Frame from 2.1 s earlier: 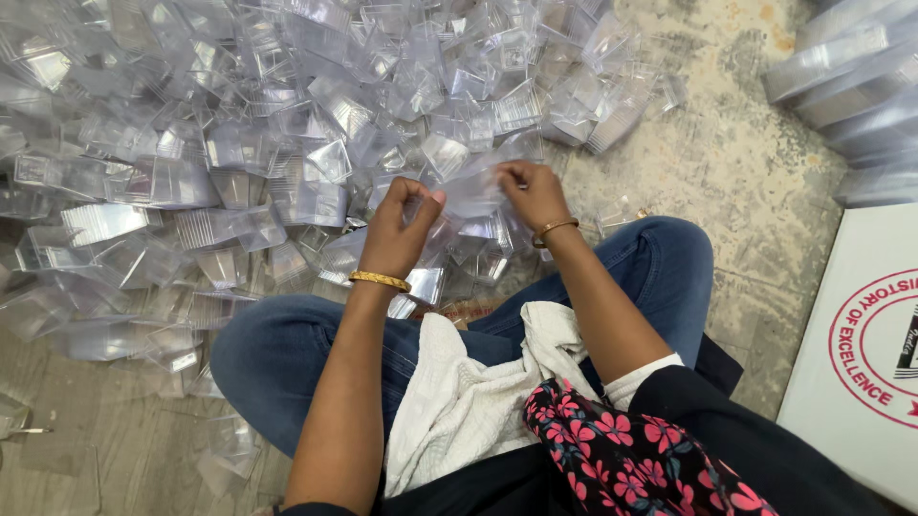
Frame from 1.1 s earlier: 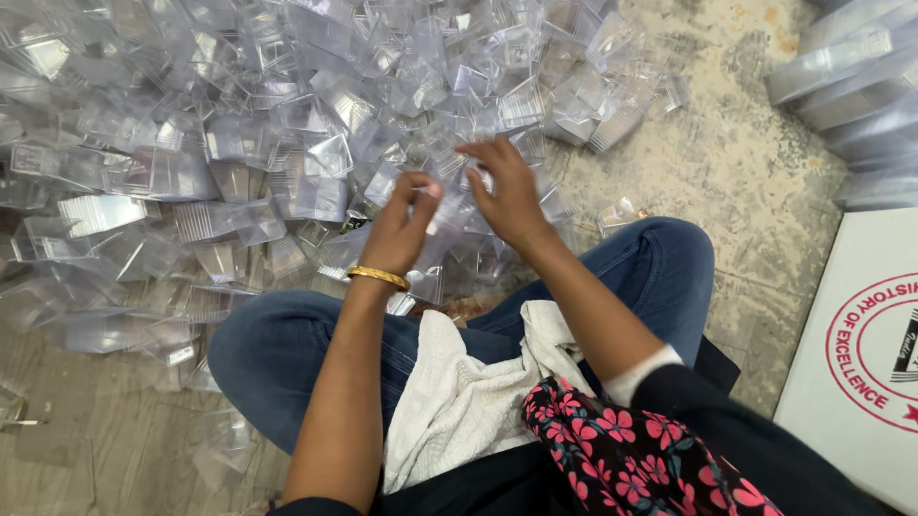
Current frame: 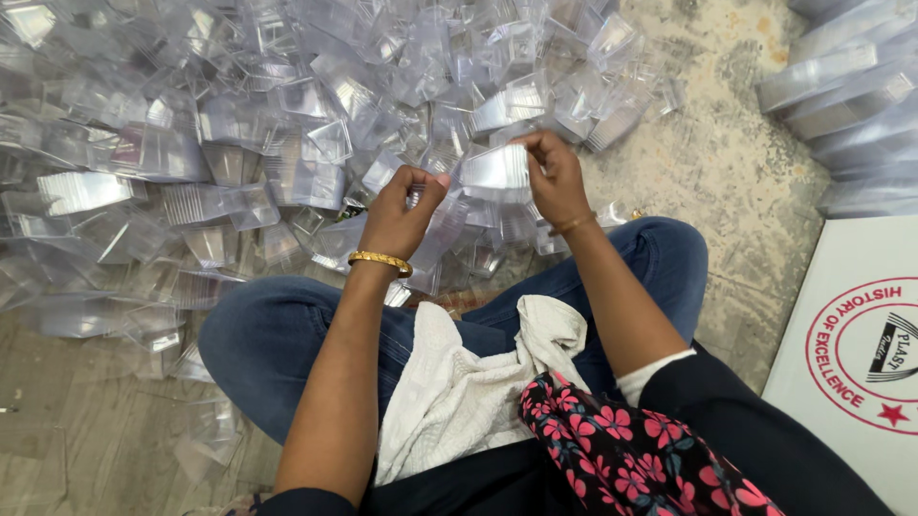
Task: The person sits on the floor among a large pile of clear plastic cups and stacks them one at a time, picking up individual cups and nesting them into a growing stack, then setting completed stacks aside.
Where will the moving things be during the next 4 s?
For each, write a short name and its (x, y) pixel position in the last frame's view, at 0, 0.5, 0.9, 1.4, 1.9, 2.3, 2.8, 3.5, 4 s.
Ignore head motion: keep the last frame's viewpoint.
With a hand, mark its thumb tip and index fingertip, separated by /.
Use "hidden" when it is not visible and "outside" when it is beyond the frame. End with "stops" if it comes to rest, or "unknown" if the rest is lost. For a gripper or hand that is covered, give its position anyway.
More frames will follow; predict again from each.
tall stack of clear plastic cups: (435, 229) (435, 242) (458, 266) (427, 195) (424, 200) (477, 275) (431, 210) (480, 261) (475, 244)
short stack of clear plastic cups: (495, 172) (534, 177) (506, 221) hidden hidden hidden hidden hidden hidden
short stack of clear plastic cups: hidden hidden hidden (495, 213) (526, 218) (526, 232) hidden hidden hidden
short stack of clear plastic cups: hidden hidden hidden hidden hidden hidden (488, 262) (522, 200) hidden
left hand: (444, 180)/(432, 189) (452, 189)/(443, 181) (473, 199)/(487, 180) (373, 141)/(422, 142) (375, 141)/(418, 141) (497, 223)/(503, 191) (398, 152)/(418, 145) (491, 213)/(505, 189) (482, 210)/(485, 195)
right hand: (523, 156)/(516, 148) (555, 158)/(551, 152) (509, 203)/(497, 193) (509, 230)/(503, 211) (544, 204)/(543, 195) (523, 210)/(516, 199) (495, 286)/(489, 248) (526, 195)/(532, 181) (577, 196)/(568, 188)

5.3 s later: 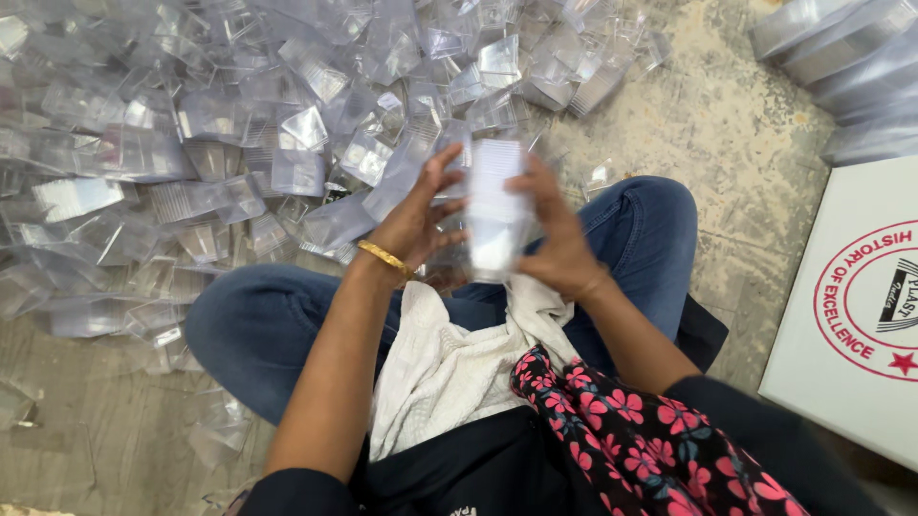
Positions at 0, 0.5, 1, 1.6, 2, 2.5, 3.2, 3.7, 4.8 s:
tall stack of clear plastic cups: (496, 208) (734, 149) (820, 70) (820, 70) (820, 70) (819, 77) (813, 116) (829, 81) (829, 81)
left hand: (428, 166)/(453, 151) (401, 175)/(414, 170) (400, 187)/(410, 181) (390, 188)/(399, 172) (407, 172)/(409, 159) (384, 187)/(386, 178) (366, 183)/(369, 173) (368, 178)/(370, 169) (388, 141)/(388, 131)
right hand: (498, 265)/(512, 190) (725, 134)/(735, 146) (630, 140)/(627, 139) (542, 176)/(538, 172) (548, 161)/(549, 152) (786, 77)/(840, 104) (766, 123)/(839, 122) (659, 146)/(677, 135) (523, 157)/(522, 132)

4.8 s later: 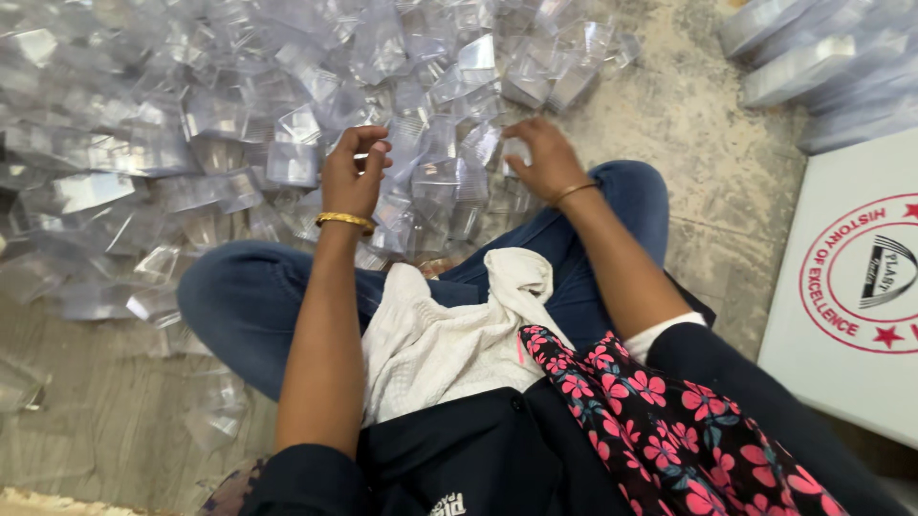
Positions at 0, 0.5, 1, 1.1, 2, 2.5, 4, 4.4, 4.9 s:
tall stack of clear plastic cups: hidden hidden (437, 189) (435, 192) (416, 183) (364, 172) (418, 216) (400, 188) (437, 207)
short stack of clear plastic cups: hidden hidden hidden hidden hidden hidden (483, 185) (524, 157) (496, 186)
left hand: (382, 144)/(382, 135) (370, 162)/(372, 152) (432, 176)/(433, 158) (424, 163)/(439, 157) (397, 150)/(418, 146) (337, 122)/(353, 139) (439, 186)/(428, 188) (419, 172)/(397, 135) (457, 192)/(462, 158)
right hand: (512, 159)/(510, 136) (503, 169)/(502, 162) (470, 194)/(465, 179) (473, 175)/(462, 165) (485, 147)/(441, 163) (407, 201)/(404, 166) (510, 184)/(496, 158) (539, 171)/(558, 130) (520, 190)/(511, 156)

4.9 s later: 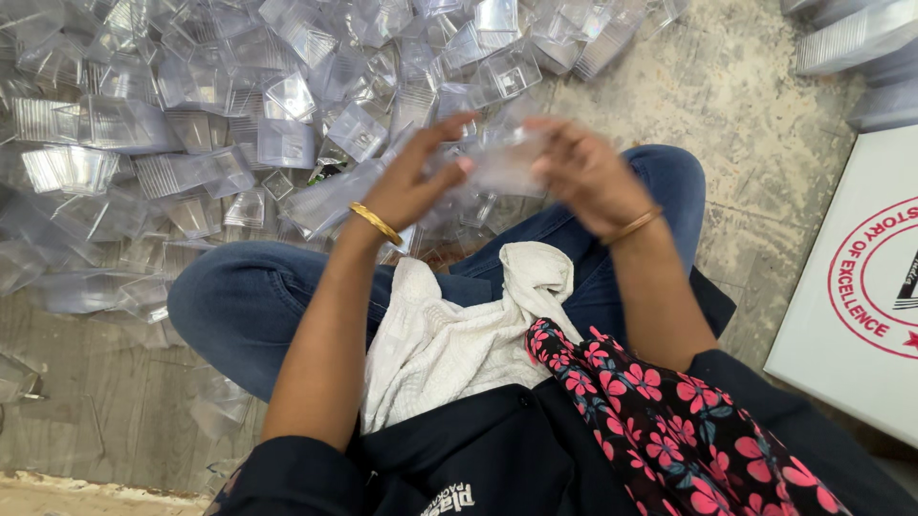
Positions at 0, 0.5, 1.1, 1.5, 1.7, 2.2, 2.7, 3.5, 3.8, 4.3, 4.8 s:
tall stack of clear plastic cups: (445, 186) (426, 187) (447, 183) (424, 165) (419, 165) (424, 183) (431, 197) (448, 222) (461, 214) (439, 192) (454, 198)
clear plastic cup: hidden (551, 128) (511, 134) hidden hidden hidden hidden hidden hidden hidden hidden
short stack of clear plastic cups: hidden hidden hidden (497, 161) (511, 151) (540, 157) (554, 162) (532, 168) (489, 177) hidden hidden
short stack of clear plastic cups: hidden hidden hidden hidden (520, 110) (520, 110) (520, 110) (520, 110) (520, 110) (548, 124) (534, 129)
left hand: (467, 171)/(472, 130) (432, 128)/(429, 137) (445, 138)/(446, 135) (400, 106)/(415, 115) (396, 104)/(411, 112) (413, 119)/(421, 133) (434, 136)/(431, 146) (471, 176)/(466, 162) (471, 167)/(481, 167) (430, 132)/(444, 132) (455, 148)/(469, 138)
right hand: (537, 168)/(527, 126) (550, 151)/(564, 105) (520, 161)/(520, 138) (507, 177)/(489, 153) (525, 139)/(522, 128) (564, 139)/(556, 134) (574, 143)/(568, 138) (543, 171)/(536, 167) (515, 171)/(508, 169) (568, 105)/(569, 101) (549, 132)/(536, 129)

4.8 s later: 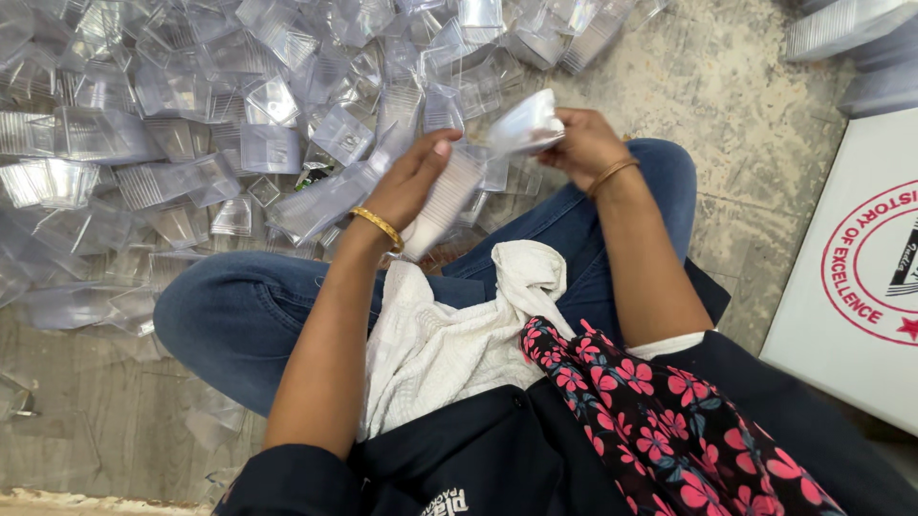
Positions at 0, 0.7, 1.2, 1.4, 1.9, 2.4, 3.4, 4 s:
tall stack of clear plastic cups: (445, 198) (427, 152) (425, 164) (431, 168) (432, 150) (439, 144) (479, 191) (487, 201)
left hand: (443, 148)/(457, 136) (387, 108)/(375, 61) (359, 109)/(407, 89) (369, 112)/(412, 95) (415, 146)/(386, 80) (422, 142)/(386, 77) (485, 173)/(495, 122) (495, 195)/(505, 151)
right hand: (539, 127)/(526, 123) (445, 223)/(452, 176) (438, 246)/(465, 168) (439, 253)/(475, 143) (453, 225)/(468, 151) (455, 222)/(468, 139) (526, 165)/(543, 153) (537, 183)/(531, 183)

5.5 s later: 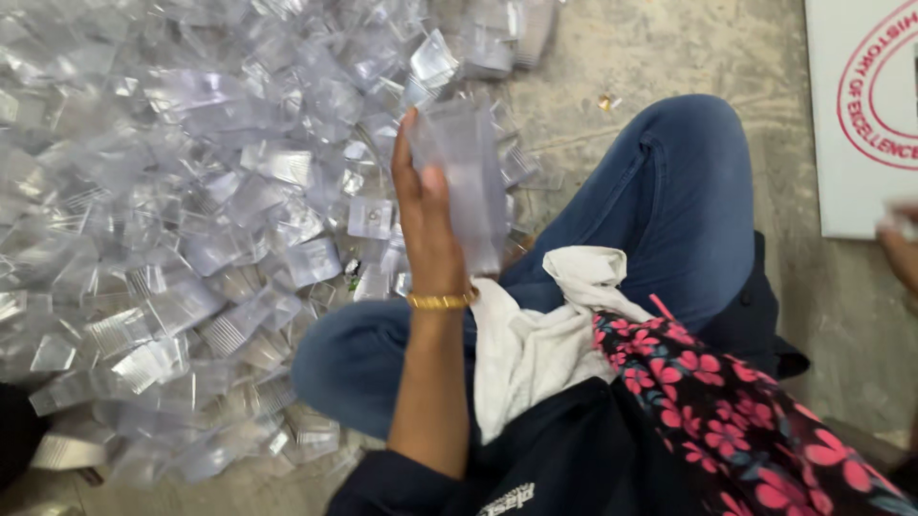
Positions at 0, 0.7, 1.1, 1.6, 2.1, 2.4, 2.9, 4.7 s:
tall stack of clear plastic cups: (462, 186) (533, 178) (520, 165) (457, 185) (497, 200) (497, 199) (653, 40) outside
clear plastic cup: hidden hidden hidden (498, 161) (526, 129) hidden hidden hidden
left hand: (430, 172)/(409, 116) (516, 134)/(501, 84) (504, 123)/(480, 78) (430, 142)/(434, 122) (479, 161)/(487, 143) (469, 157)/(484, 142) (450, 157)/(470, 150) (463, 157)/(478, 150)
right hand: (848, 240)/(871, 213) (579, 181)/(602, 125) (615, 144)/(632, 85) (535, 172)/(519, 171) (562, 129)/(552, 125) (535, 200)/(529, 150) (640, 36)/(665, 28) outside

